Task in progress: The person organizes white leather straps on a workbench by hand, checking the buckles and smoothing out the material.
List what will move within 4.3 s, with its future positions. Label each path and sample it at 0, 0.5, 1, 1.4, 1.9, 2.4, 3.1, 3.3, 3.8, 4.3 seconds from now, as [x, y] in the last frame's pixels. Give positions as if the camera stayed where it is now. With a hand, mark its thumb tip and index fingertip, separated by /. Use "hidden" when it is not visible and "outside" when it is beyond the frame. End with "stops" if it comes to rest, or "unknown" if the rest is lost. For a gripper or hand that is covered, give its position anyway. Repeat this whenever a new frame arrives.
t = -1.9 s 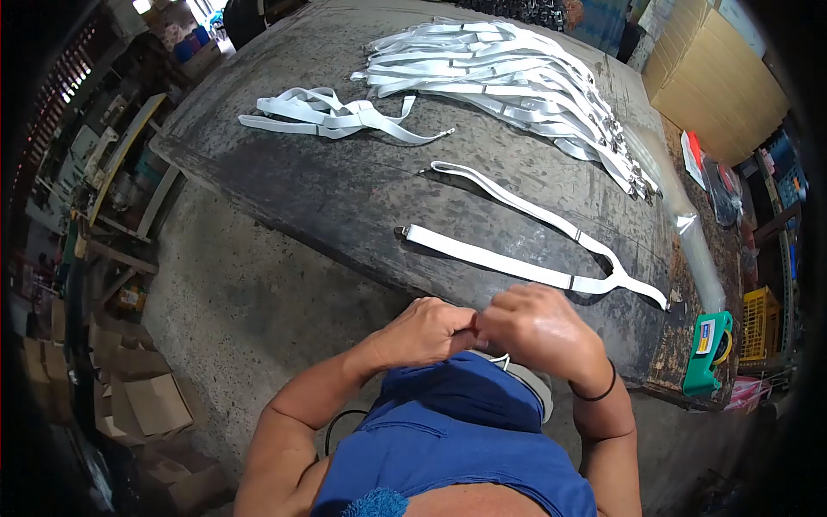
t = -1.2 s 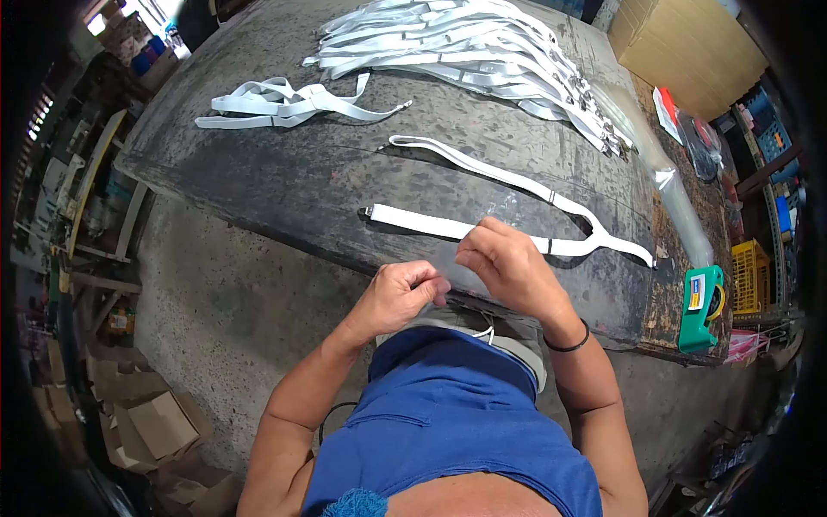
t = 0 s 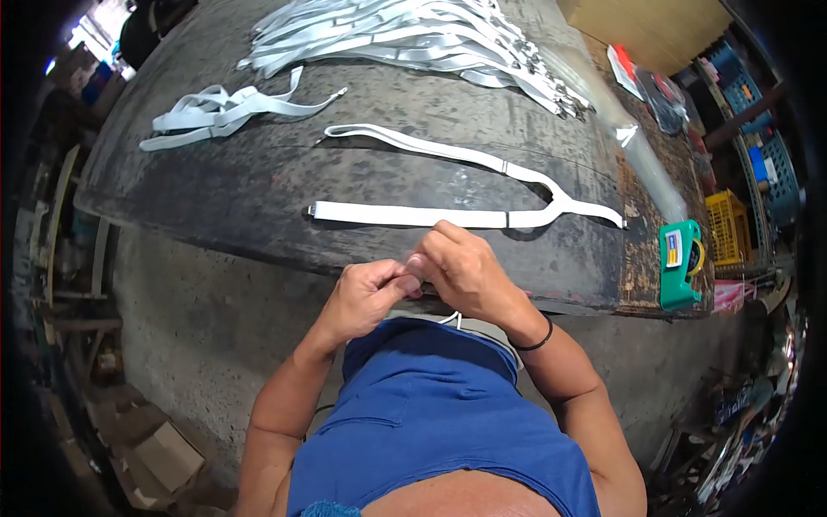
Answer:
clear plastic sleeve: [413, 274] [395, 274] [356, 259] [377, 260] [372, 255] [391, 268] [438, 276] [438, 278] [441, 283] [452, 276]
left hand: [412, 279]/[413, 282] [405, 289]/[411, 284] [335, 273]/[343, 279] [292, 254]/[301, 257] [314, 259]/[319, 264] [334, 284]/[335, 285] [348, 296]/[355, 289] [349, 295]/[357, 289] [365, 269]/[369, 269] [376, 267]/[376, 269]
right hand: [415, 262]/[427, 259] [399, 268]/[408, 263] [328, 246]/[334, 239] [327, 219]/[334, 205] [361, 222]/[333, 219] [377, 248]/[351, 251] [381, 250]/[359, 243] [378, 254]/[360, 247] [372, 261]/[354, 241] [395, 252]/[383, 230]

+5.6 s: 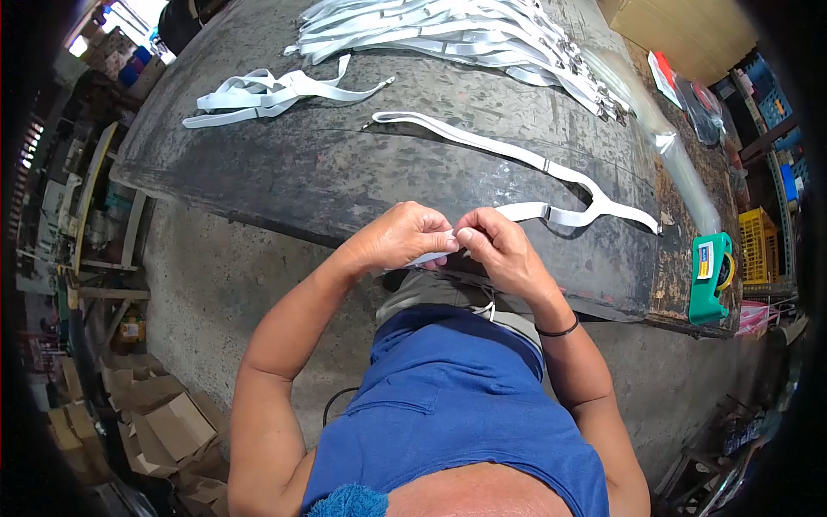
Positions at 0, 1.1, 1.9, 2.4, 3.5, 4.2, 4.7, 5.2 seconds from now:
white Y-shaped suspenders: [545, 165] [543, 160] [541, 160] [550, 164] [554, 170] [552, 167] [543, 169] [573, 168]
clear plastic sleeve: [433, 258] [405, 225] [347, 184] [373, 178] [415, 187] [423, 190] stops
left hand: [458, 240]/[449, 250] [338, 262]/[340, 248] [447, 173]/[450, 144] [456, 199]/[450, 195] [523, 216]/[515, 214] [545, 221]/[537, 219] [540, 221]/[525, 216] [541, 219]/[524, 215]
right hand: [459, 238]/[464, 236] [491, 188]/[493, 199] [483, 184]/[484, 194] [515, 205]/[520, 198] [559, 215]/[556, 212] [564, 213]/[566, 206] [585, 230]/[598, 206] [596, 213]/[605, 204]

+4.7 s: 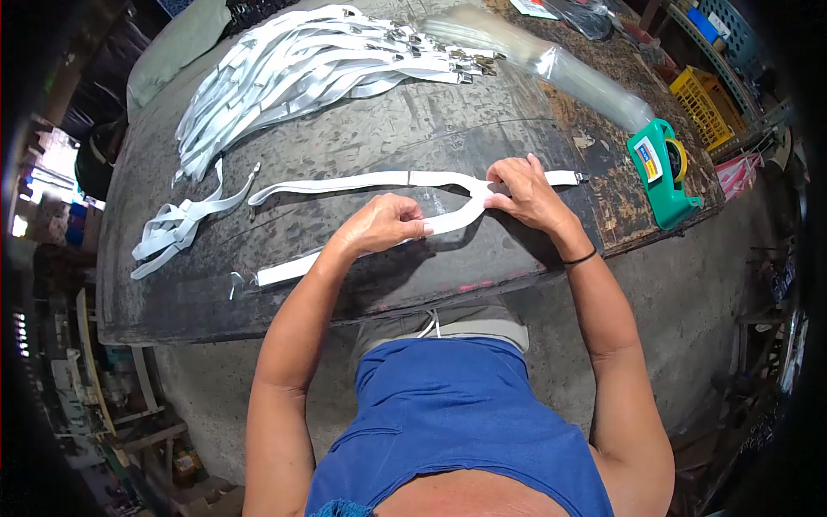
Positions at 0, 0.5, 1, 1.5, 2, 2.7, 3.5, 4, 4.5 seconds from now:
white Y-shaped suspenders: [411, 178] [436, 162] [434, 160] [434, 159] [432, 158] [432, 158] [437, 160] [437, 161] [432, 152]
clear plastic sleeve: [308, 265] [305, 266] [320, 260] [316, 261] [326, 256] [326, 258] [336, 254] [345, 252] [345, 252]
left hand: [429, 232]/[415, 232] [426, 231]/[412, 233] [442, 219]/[430, 225] [435, 223]/[430, 221] [446, 211]/[436, 219] [460, 203]/[454, 211] [468, 189]/[464, 200] [475, 185]/[467, 201] [469, 171]/[463, 198]
right hand: [488, 210]/[492, 178] [484, 191]/[490, 175] [482, 180]/[478, 169] [485, 175]/[478, 166] [485, 173]/[481, 164] [486, 172]/[481, 162] [484, 176]/[480, 171] [481, 187]/[480, 174] [474, 189]/[472, 173]

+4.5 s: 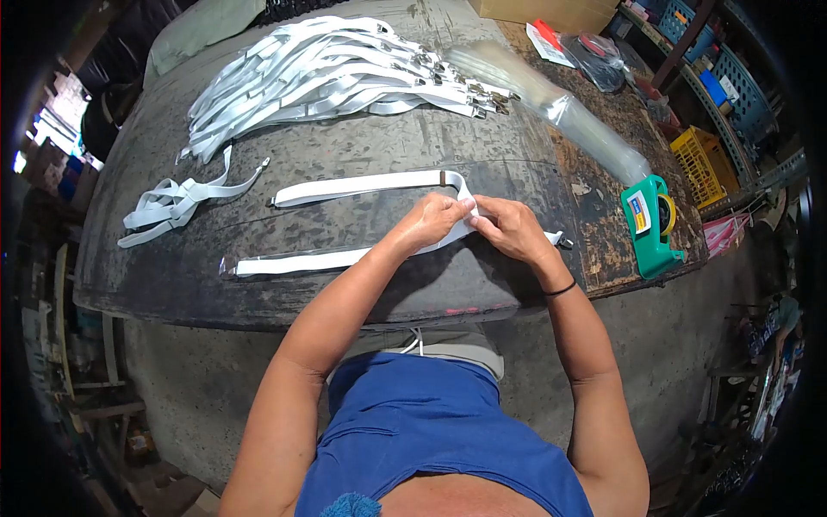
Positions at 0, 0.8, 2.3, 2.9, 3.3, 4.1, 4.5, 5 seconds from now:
white Y-shaped suspenders: [441, 178] [422, 193] [414, 200] [426, 198] [417, 199] stops
left hand: [472, 202]/[462, 226] [315, 205]/[313, 203] [244, 223]/[256, 203] [297, 242]/[298, 211] [332, 279]/[329, 252] [329, 283]/[328, 279] [335, 288]/[328, 301] [337, 289]/[330, 300]
right hand: [475, 219]/[474, 204] [487, 217]/[479, 190] [485, 216]/[476, 196] [488, 217]/[482, 197] [533, 181]/[529, 166] [598, 198]/[601, 192] [604, 218]/[607, 214] [632, 214]/[633, 211]

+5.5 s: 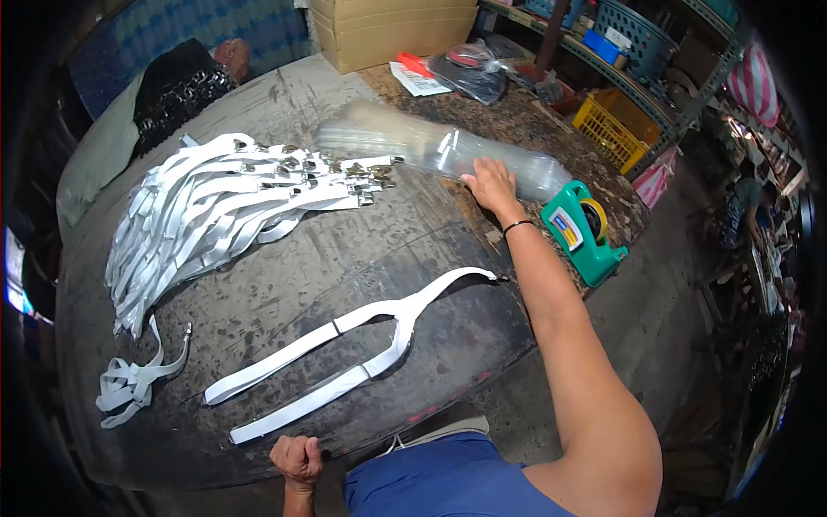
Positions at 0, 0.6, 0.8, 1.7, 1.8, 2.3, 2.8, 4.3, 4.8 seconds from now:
clear plastic sleeve: hidden [451, 137] [382, 200] [339, 417] [337, 433] [329, 494] [298, 452] [303, 475] [305, 473]
left hand: [313, 436]/[309, 445] [313, 439]/[309, 445] [316, 450]/[279, 440] outside/[256, 514] outside/[280, 500] [317, 510]/[295, 492] [286, 478]/[294, 477] [291, 466]/[299, 466] [292, 464]/[300, 464]
right hand: [472, 171]/[473, 168] [478, 122]/[485, 129] [386, 217]/[404, 211] outside/[323, 515] outside [321, 489]/[318, 484] [291, 398]/[313, 395] [274, 477]/[283, 467] [270, 470]/[282, 462]

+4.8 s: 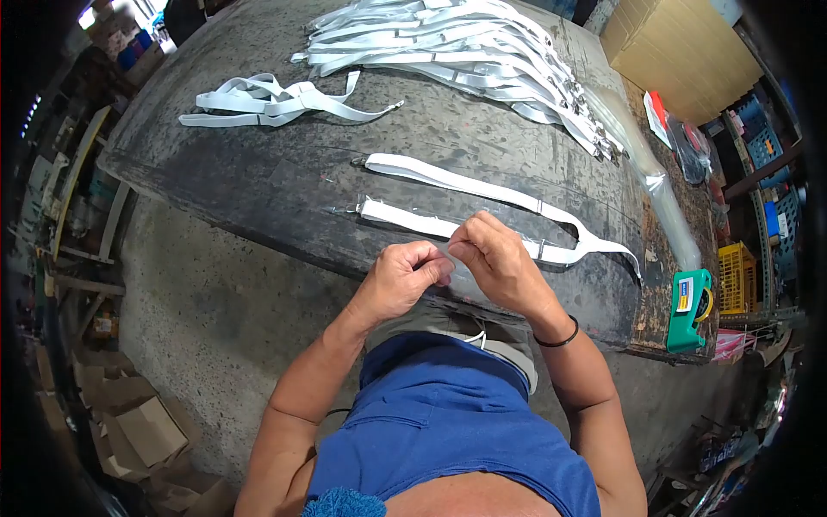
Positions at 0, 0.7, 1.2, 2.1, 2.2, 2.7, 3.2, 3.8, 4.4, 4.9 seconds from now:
clear plastic sleeve: [464, 278] [450, 265] [424, 252] [460, 265] [461, 266] [490, 289] [492, 292] [503, 294] stops
left hand: [448, 263]/[446, 271] [445, 263]/[440, 267] [415, 250]/[417, 252] [366, 182]/[373, 187] [377, 188]/[385, 193] [407, 207]/[408, 209] [409, 222]/[408, 225] [401, 238]/[396, 243] [415, 252]/[404, 249] [411, 252]/[396, 248]
right hand: [452, 246]/[466, 249] [441, 249]/[449, 245] [406, 235]/[409, 226] [405, 210]/[409, 191] [419, 219]/[421, 200] [438, 228]/[439, 208] [438, 233]/[433, 217] [472, 222]/[466, 211] [470, 230]/[465, 223] [473, 227]/[467, 221]

